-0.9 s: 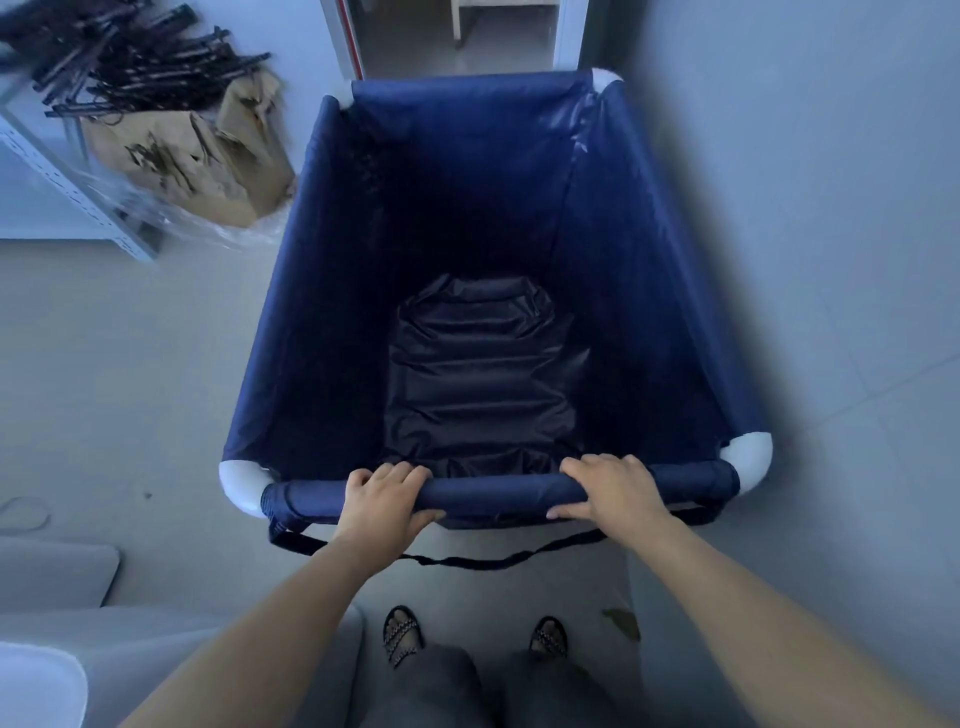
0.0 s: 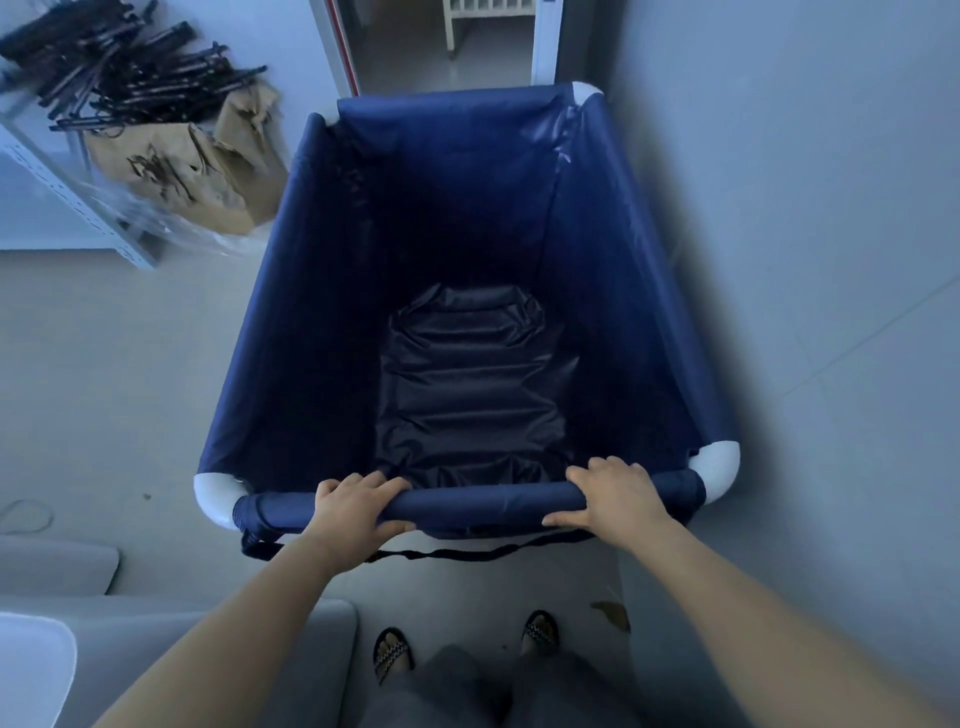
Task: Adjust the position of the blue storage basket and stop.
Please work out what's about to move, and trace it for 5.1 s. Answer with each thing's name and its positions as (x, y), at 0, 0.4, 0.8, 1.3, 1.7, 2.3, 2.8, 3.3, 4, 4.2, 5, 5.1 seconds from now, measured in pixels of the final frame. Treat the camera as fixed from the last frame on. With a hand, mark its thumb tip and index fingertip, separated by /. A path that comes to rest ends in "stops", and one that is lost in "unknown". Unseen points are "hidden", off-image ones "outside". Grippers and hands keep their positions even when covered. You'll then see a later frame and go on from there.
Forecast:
blue fabric storage basket: (468, 306) (476, 314) (472, 302) (479, 281) (479, 270) (475, 269) (488, 269) (505, 272) (507, 272) (500, 271) (485, 282) (486, 284)
left hand: (414, 515)/(410, 484) (389, 519)/(391, 486) (398, 498)/(397, 468) (402, 466)/(401, 439) (431, 452)/(435, 425) (422, 452)/(419, 425) (428, 448)/(421, 428) (454, 459)/(446, 437) (441, 435)/(439, 430) (441, 434)/(432, 438) stops
right hand: (543, 519)/(578, 488) (516, 552)/(559, 522) (520, 524)/(562, 498) (520, 493)/(559, 472) (523, 473)/(561, 456) (507, 469)/(537, 441) (527, 465)/(558, 435) (556, 472)/(582, 445) (564, 431)/(581, 449) stops

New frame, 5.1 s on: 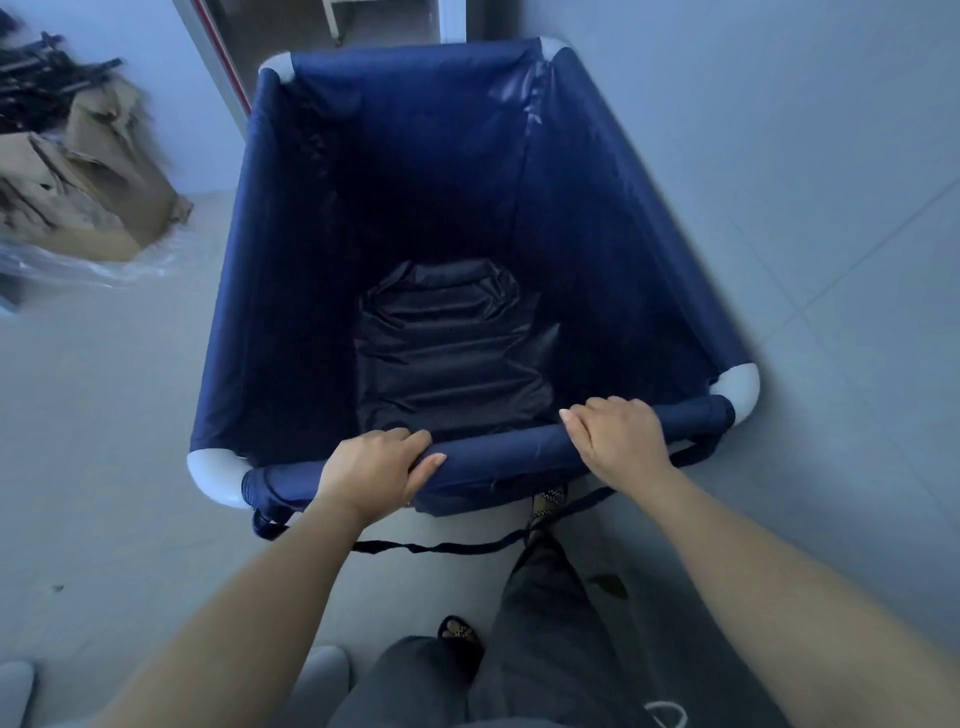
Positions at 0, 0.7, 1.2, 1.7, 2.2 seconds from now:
blue fabric storage basket: (453, 267) (458, 266) (460, 253) (476, 259) (484, 257)
left hand: (437, 452)/(418, 451) (436, 453)/(416, 451) (441, 457)/(415, 445) (467, 446)/(444, 444) (463, 445)/(443, 445)
right hand: (568, 406)/(589, 434) (569, 417)/(586, 432) (555, 446)/(578, 424) (575, 453)/(598, 424) (578, 453)/(596, 423)

